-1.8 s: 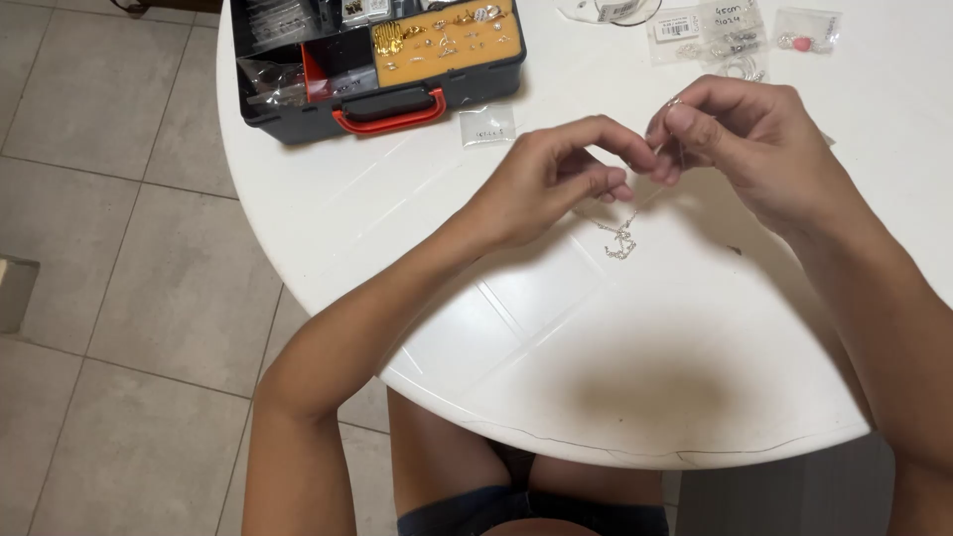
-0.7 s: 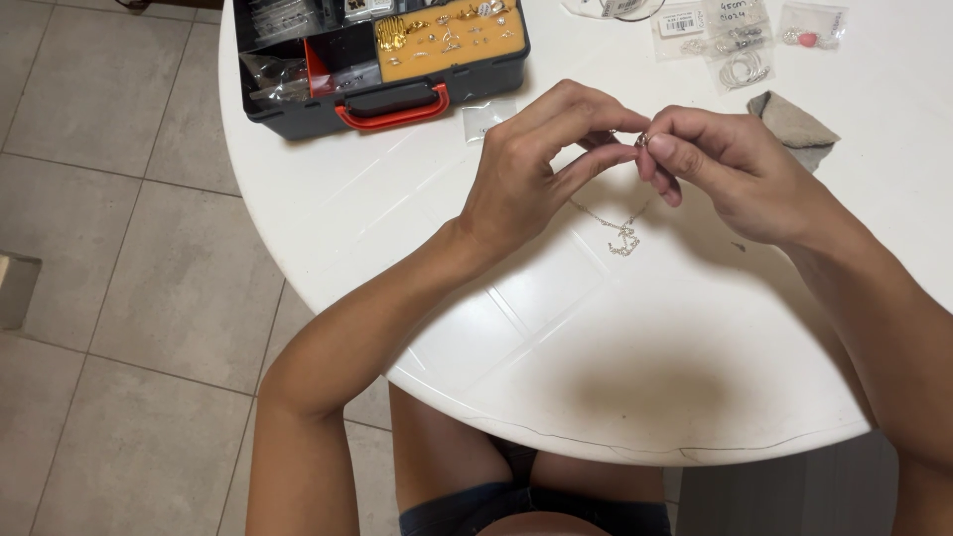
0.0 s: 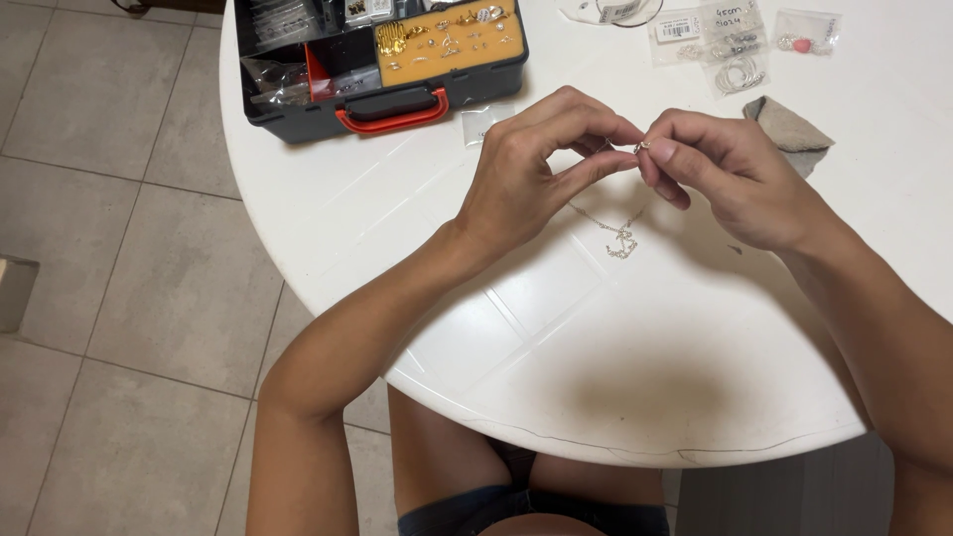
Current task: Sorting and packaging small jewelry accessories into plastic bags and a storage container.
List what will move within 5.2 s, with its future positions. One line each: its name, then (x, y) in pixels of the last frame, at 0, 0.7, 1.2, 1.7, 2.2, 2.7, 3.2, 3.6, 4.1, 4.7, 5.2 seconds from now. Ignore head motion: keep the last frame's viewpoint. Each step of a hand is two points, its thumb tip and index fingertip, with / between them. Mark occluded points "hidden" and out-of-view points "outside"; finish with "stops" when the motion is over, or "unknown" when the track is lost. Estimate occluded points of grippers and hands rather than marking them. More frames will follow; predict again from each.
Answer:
left hand: (635, 162)/(637, 137) (630, 151)/(634, 140) (636, 161)/(641, 151) (634, 157)/(636, 153) (625, 144)/(649, 137) (630, 159)/(658, 125) (625, 157)/(658, 123) (626, 161)/(660, 122) (618, 161)/(660, 126) (608, 163)/(661, 130) (604, 125)/(642, 83)
right hand: (656, 143)/(653, 184) (647, 159)/(624, 179) (649, 160)/(632, 197) (653, 164)/(638, 199) (662, 156)/(639, 180) (659, 154)/(640, 162) (650, 152)/(643, 174) (650, 156)/(647, 174) (649, 156)/(647, 171) (647, 162)/(650, 175) (686, 113)/(689, 154)

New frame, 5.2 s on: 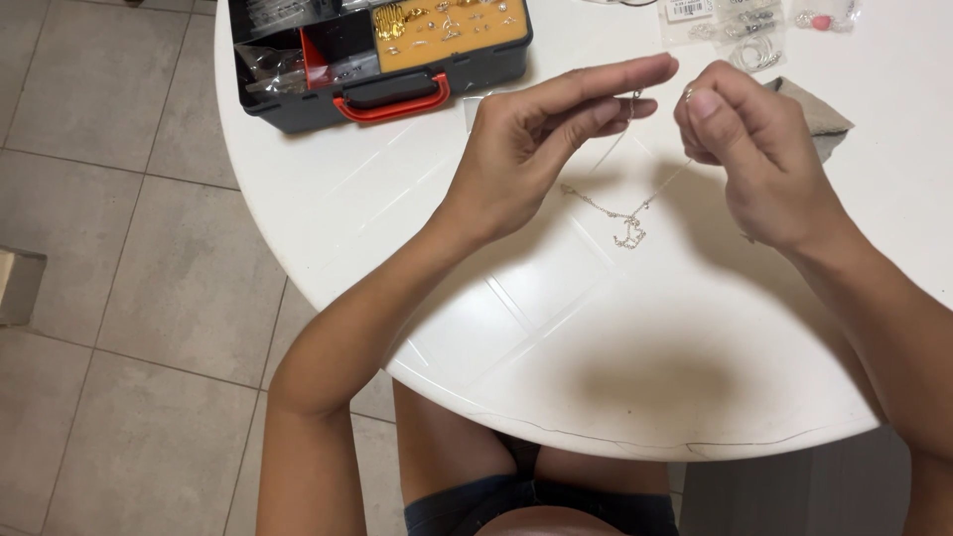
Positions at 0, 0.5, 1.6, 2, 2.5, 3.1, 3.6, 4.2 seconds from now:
left hand: (616, 111)/(657, 64) (640, 149)/(664, 88) (635, 156)/(681, 116) (641, 160)/(684, 115) (639, 156)/(683, 113) (630, 123)/(655, 84) (644, 152)/(637, 83) (646, 153)/(647, 98)
right hand: (702, 97)/(705, 139) (681, 137)/(678, 150) (672, 153)/(662, 164) (675, 154)/(665, 167) (674, 155)/(674, 175) (671, 137)/(674, 164) (657, 146)/(661, 151) (623, 185)/(649, 124)

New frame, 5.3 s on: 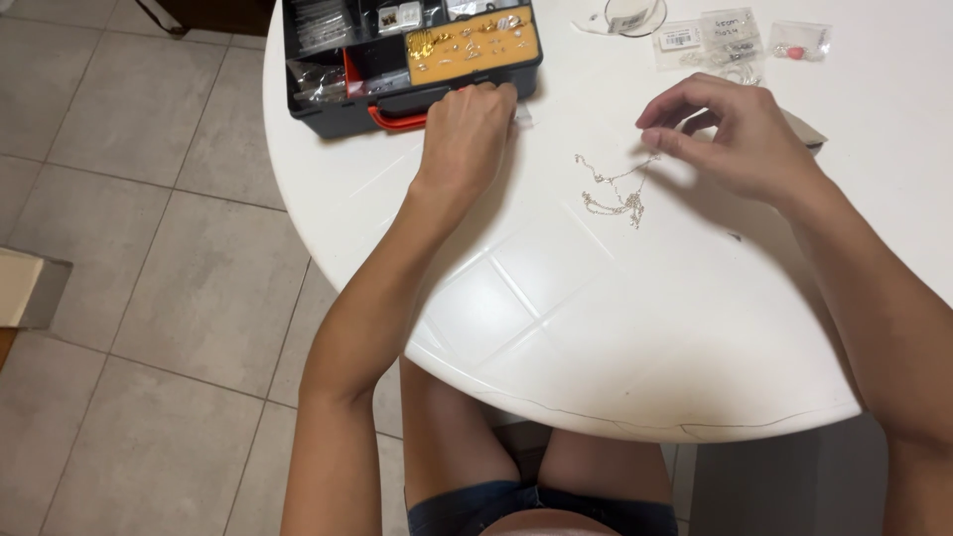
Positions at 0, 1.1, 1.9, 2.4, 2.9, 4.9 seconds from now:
small clear bag with white label: (521, 115) (635, 100) (633, 92) (632, 108) (620, 107) (590, 82)
left hand: (477, 120)/(490, 125) (611, 112)/(610, 106) (619, 113)/(615, 118) (604, 108)/(645, 79) (602, 100)/(608, 112) (606, 102)/(570, 89)
right hand: (644, 137)/(645, 126) (663, 96)/(640, 97) (645, 122)/(649, 85) (653, 112)/(650, 108) (645, 106)/(647, 112) unknown

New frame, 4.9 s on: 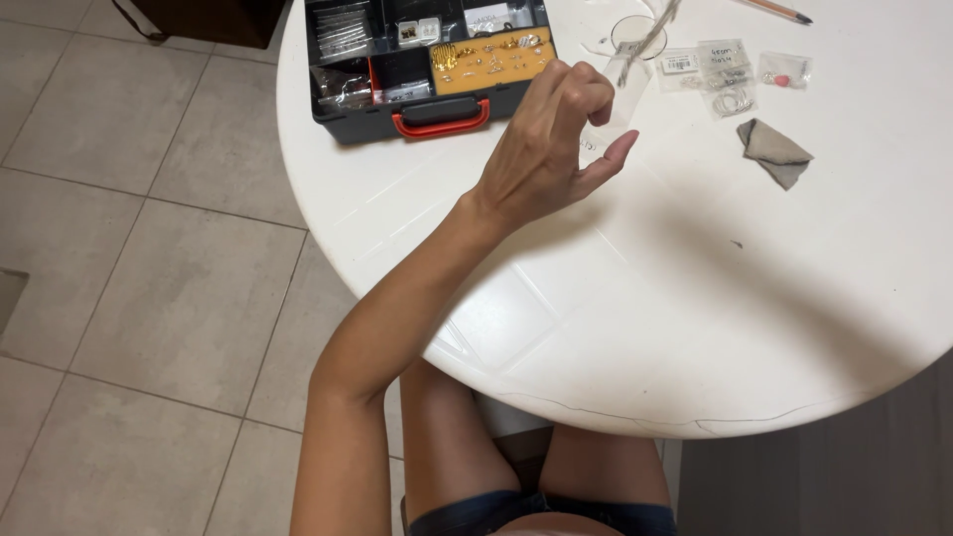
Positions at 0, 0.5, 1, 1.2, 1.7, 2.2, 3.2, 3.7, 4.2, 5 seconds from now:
silver necklace with anchor pendant: hidden hidden (595, 137) (622, 157) (642, 141) (648, 189) (627, 45) (782, 107) stops
small clear bag with white label: (614, 107) (611, 102) (606, 106) (611, 136) (626, 135) (646, 191) (631, 45) (783, 98) stops
left hand: (629, 127)/(602, 113) (626, 118)/(598, 103) (620, 122)/(591, 103) (557, 125)/(575, 101) (633, 129)/(614, 52) (661, 153)/(659, 152) unknown

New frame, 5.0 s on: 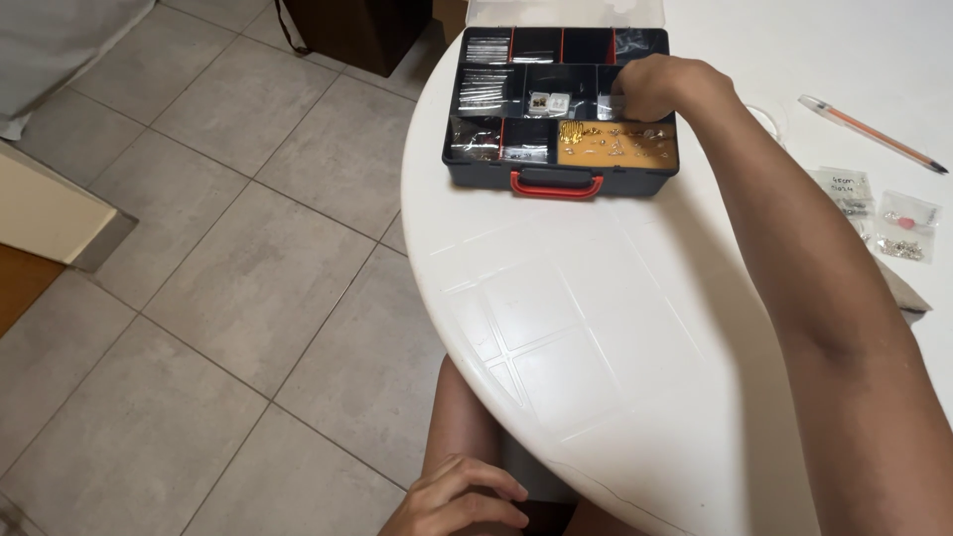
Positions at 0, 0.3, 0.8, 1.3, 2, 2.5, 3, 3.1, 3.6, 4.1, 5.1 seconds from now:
thin gold chain: hidden hidden hidden hidden hidden hidden hidden hidden (672, 248) (682, 242) (799, 238)
small clear bag with black writing: hidden hidden hidden hidden hidden hidden hidden hidden (669, 246) (683, 241) (808, 226)
clear bag of chunky gold jewelry: hidden hidden hidden hidden hidden hidden hidden (624, 174) (645, 281) stops
left hand: (512, 531)/(524, 516) (516, 518)/(528, 495) (554, 454)/(559, 422) (554, 456)/(558, 426) (550, 462)/(554, 425) (550, 454)/(556, 423) (553, 450)/(556, 415) (554, 451)/(555, 413) (676, 223)/(695, 200) (680, 252)/(671, 224) (770, 221)/(779, 218)
right hand: (639, 109)/(618, 114) (629, 102)/(616, 100) (553, 40)/(593, 73) (524, 32)/(550, 37) (468, 59)/(532, 74) (490, 80)/(545, 62) unknown

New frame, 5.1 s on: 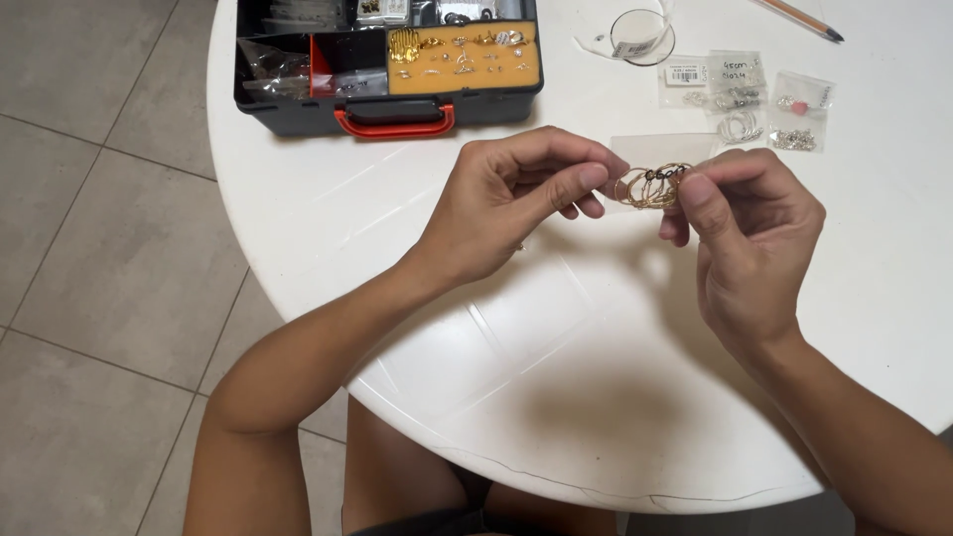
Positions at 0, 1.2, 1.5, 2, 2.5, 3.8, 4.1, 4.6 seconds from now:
gray polishing cloth: hidden hidden hidden hidden (769, 178) (700, 146) (673, 166) (702, 164)
thin gold chain: (651, 185) (659, 171) (628, 183) (572, 206) (572, 206) (628, 256) (610, 263) (647, 195)
small clear bag with black writing: (655, 171) (643, 177) (626, 184) (636, 148) (681, 261) stops
left hand: (602, 177)/(618, 167) (604, 199)/(614, 162) (609, 189)/(604, 183) (595, 164)/(598, 122) (541, 205)/(537, 200) (716, 179)/(718, 170) (689, 134)/(686, 129) (625, 61)/(625, 53)
right hand: (693, 176)/(695, 185) (656, 147)/(658, 126) (638, 170)/(630, 162) (685, 134)/(675, 141) (745, 237)/(764, 206) (748, 112)/(742, 118) (711, 154)/(712, 156) (716, 160)/(709, 135)

